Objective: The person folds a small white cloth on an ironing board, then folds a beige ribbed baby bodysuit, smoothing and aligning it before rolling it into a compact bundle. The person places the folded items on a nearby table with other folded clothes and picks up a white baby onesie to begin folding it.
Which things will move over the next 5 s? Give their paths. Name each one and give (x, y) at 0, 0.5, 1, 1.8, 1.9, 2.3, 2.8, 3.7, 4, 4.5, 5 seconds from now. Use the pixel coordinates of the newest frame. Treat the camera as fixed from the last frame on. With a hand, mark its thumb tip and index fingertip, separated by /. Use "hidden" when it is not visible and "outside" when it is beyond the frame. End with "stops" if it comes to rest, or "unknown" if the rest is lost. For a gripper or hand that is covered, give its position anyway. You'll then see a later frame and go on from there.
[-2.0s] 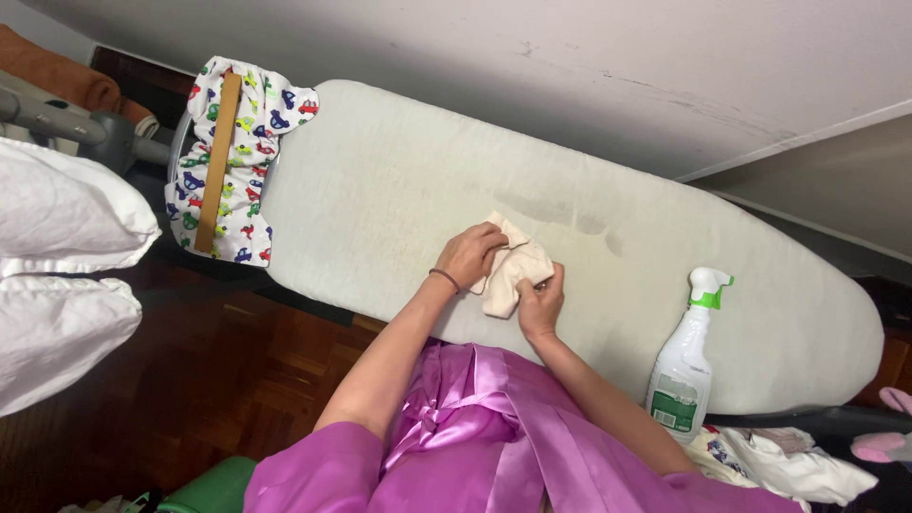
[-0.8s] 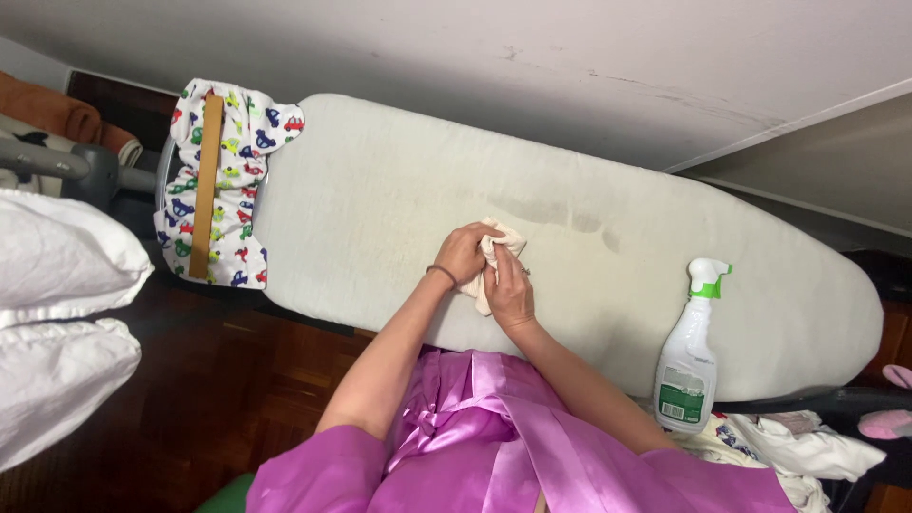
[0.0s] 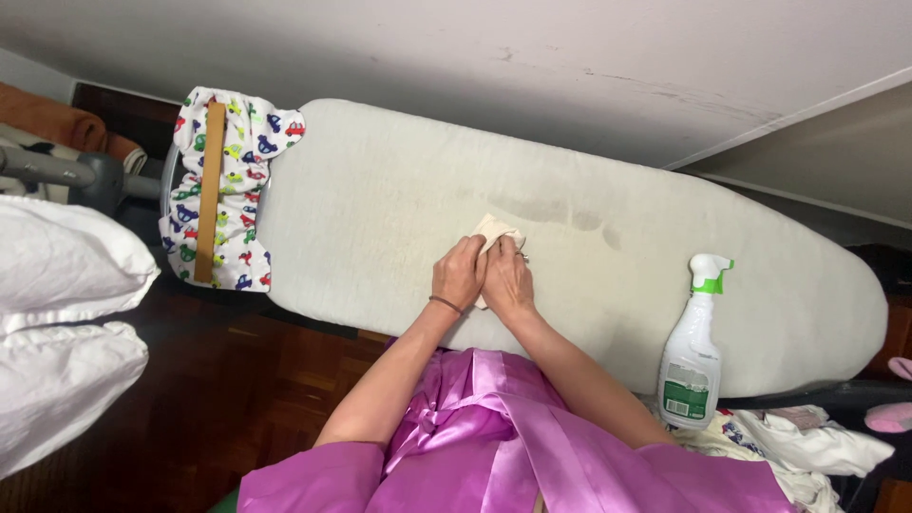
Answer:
left hand: (484, 252)/(485, 244) (469, 290)/(460, 282) (474, 296)/(465, 290) (454, 285)/(458, 291) (454, 282)/(458, 292) (478, 286)/(471, 299) (488, 287)/(481, 299) (485, 290)/(477, 298) (484, 288)/(477, 295) (495, 290)/(485, 294) (511, 274)/(500, 232)
right hand: (483, 259)/(492, 251) (476, 270)/(482, 246) (478, 270)/(495, 250) (482, 284)/(475, 259) (478, 278)/(464, 268) (476, 283)/(460, 268) (482, 274)/(471, 254) (488, 269)/(486, 249) (481, 280)/(479, 253) (492, 289)/(492, 272) (489, 277)/(487, 244)

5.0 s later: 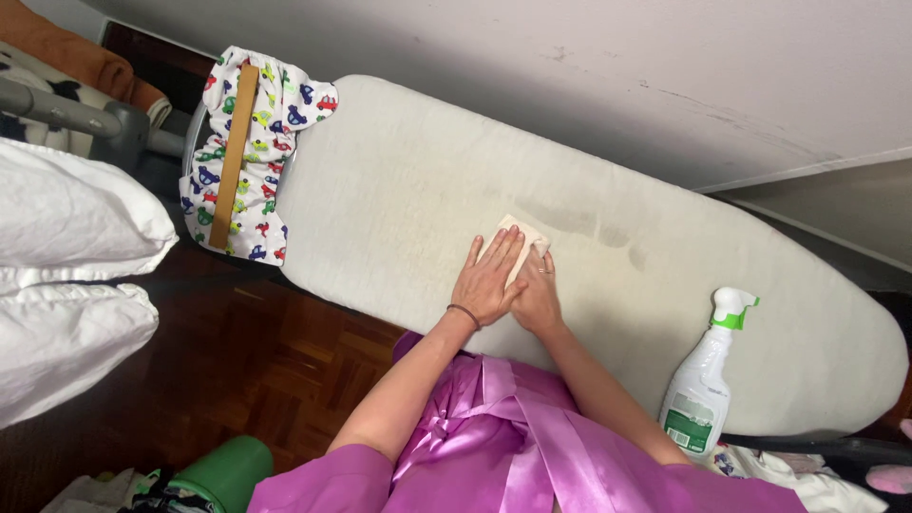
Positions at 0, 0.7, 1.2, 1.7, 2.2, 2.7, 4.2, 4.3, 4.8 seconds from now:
left hand: (529, 281)/(523, 236) (537, 294)/(536, 245) (524, 262)/(525, 253) (531, 273)/(536, 269) (523, 295)/(533, 273) (473, 297)/(469, 299) (465, 266)/(459, 260) stops
right hand: (505, 279)/(507, 246) (545, 247)/(540, 238) (529, 273)/(525, 263) (512, 278)/(521, 278) (518, 284)/(521, 267) (558, 238)/(559, 229) (467, 276)/(476, 266) (466, 272)/(473, 274) (467, 270)/(473, 263)

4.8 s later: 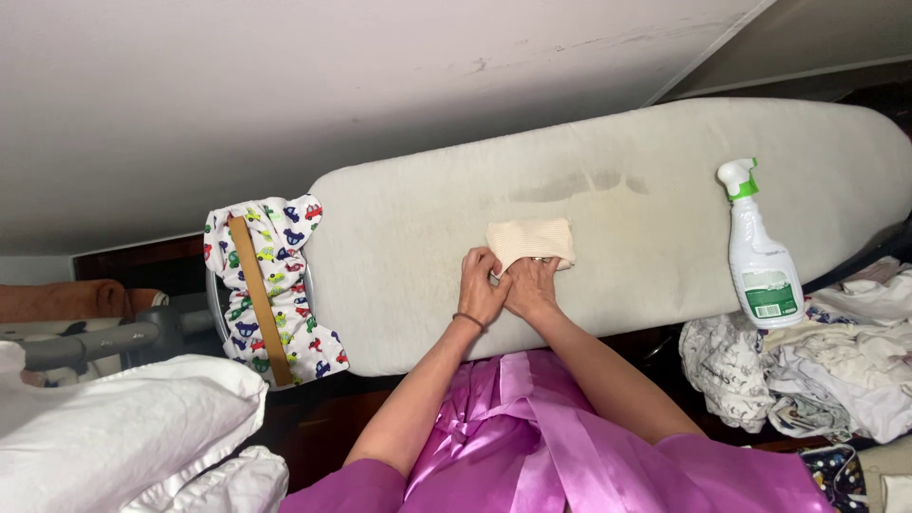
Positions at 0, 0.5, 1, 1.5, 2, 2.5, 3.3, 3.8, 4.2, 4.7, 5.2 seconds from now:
left hand: (505, 276)/(496, 276) (496, 232)/(488, 236) (509, 229)/(499, 232) (506, 214)/(495, 240) (493, 219)/(494, 237) (502, 218)/(495, 216) (534, 235)/(526, 210) (492, 266)/(484, 266) (506, 266)/(494, 263) (502, 279)/(496, 260) (516, 276)/(504, 264)
right hand: (507, 278)/(507, 271) (488, 289)/(510, 257) (495, 293)/(507, 262) (575, 262)/(573, 269) (553, 214)/(567, 238) (577, 220)/(585, 240) (541, 224)/(541, 222) (542, 224)/(542, 223) (544, 225)/(542, 222) (551, 293)/(552, 228) (565, 276)/(554, 236)

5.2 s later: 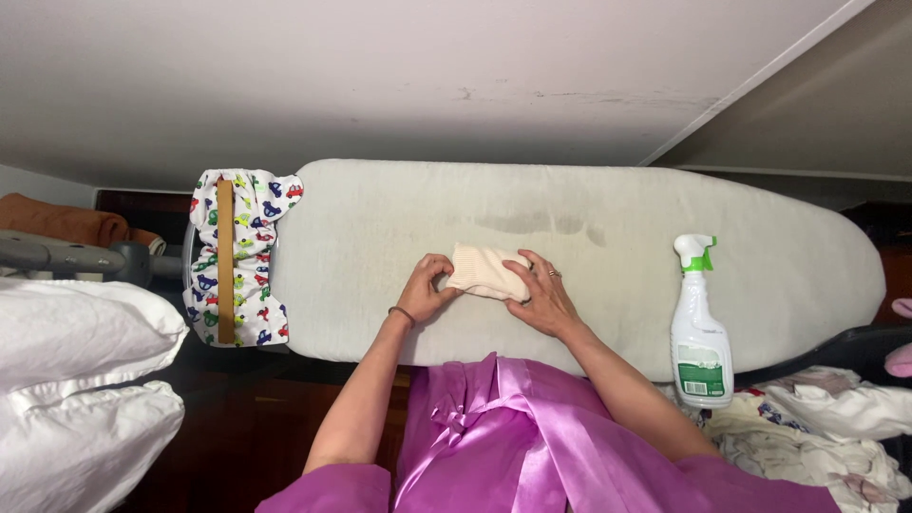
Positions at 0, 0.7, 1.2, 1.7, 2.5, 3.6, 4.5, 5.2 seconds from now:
beige ribbed baby bodysuit: (489, 272) (508, 272) (513, 274) (511, 271) (512, 274) (511, 270) (510, 259) (519, 269)
left hand: (461, 292)/(452, 278) (480, 266)/(459, 259) (483, 253)/(472, 266) (468, 247)/(464, 263) (467, 298)/(463, 296) (470, 246)/(467, 263) (512, 270)/(511, 240) (510, 267)/(496, 239)
right hand: (508, 304)/(504, 263) (551, 264)/(553, 265) (528, 256)/(539, 260) (542, 250)/(549, 258) (557, 294)/(561, 287) (552, 244)/(556, 261) (510, 267)/(510, 239) (539, 272)/(557, 244)

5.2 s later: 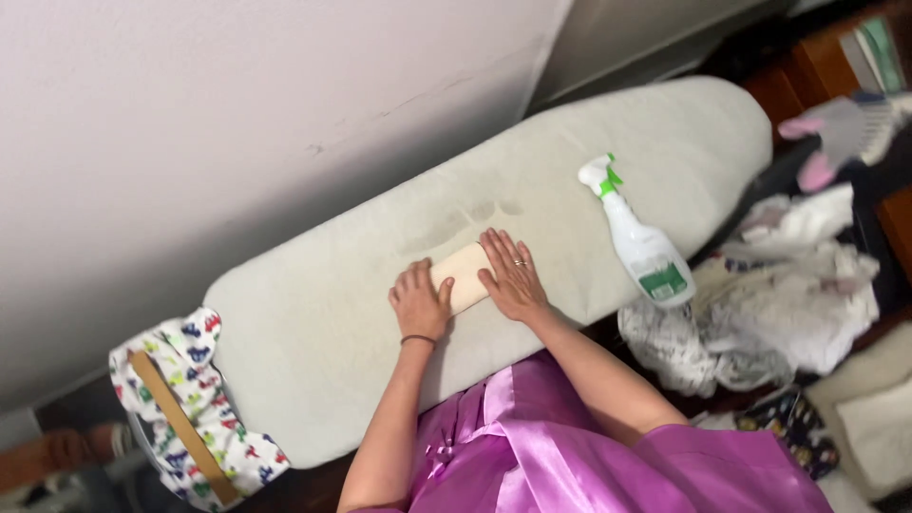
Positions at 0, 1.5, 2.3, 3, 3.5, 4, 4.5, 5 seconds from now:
beige ribbed baby bodysuit: (462, 276) (613, 487) outside outside outside outside outside outside
left hand: (453, 279)/(428, 259) (624, 470)/(617, 462) outside outside outside outside/(649, 511) outside outside/(656, 512)
right hand: (480, 271)/(482, 236) (639, 508)/(633, 498) outside outside outside outside outside outside

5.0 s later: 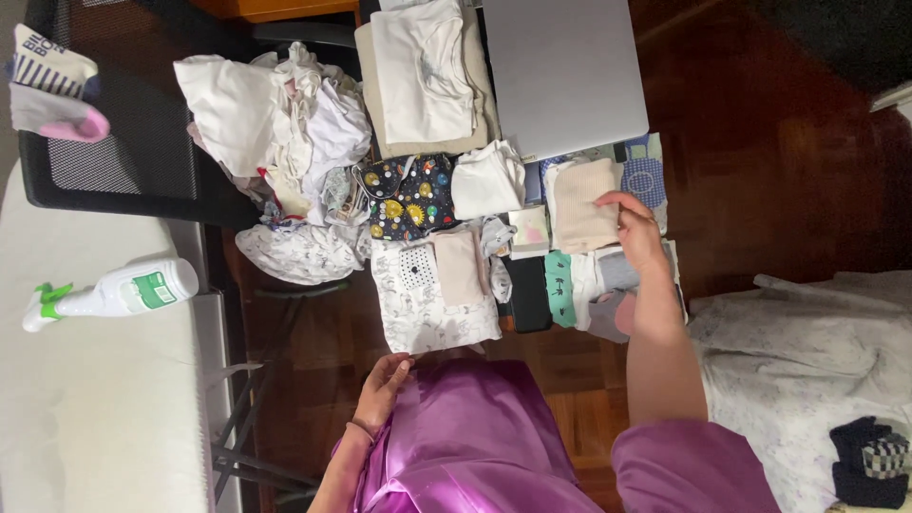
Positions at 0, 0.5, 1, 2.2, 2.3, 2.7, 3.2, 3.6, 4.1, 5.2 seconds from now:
white baby onesie: (292, 128) (292, 128) (292, 128) (292, 128) (292, 128) (292, 128) (286, 122) (303, 133) (306, 140) (244, 112)
left hand: (405, 365)/(409, 358) (400, 366)/(404, 359) (404, 361)/(406, 354) (350, 360)/(355, 363) (344, 353)/(347, 353) (295, 334)/(299, 337) (273, 324)/(274, 325) (271, 320)/(274, 321) (278, 321)/(279, 324) (268, 328)/(270, 330)
right hand: (616, 220)/(600, 205) (595, 216)/(599, 203) (591, 215)/(589, 200) (404, 223)/(422, 189) (361, 226)/(376, 191) (286, 191)/(280, 184) (271, 139)/(288, 153) (285, 142)/(310, 140) (308, 160)/(316, 172) (205, 143)/(230, 155)

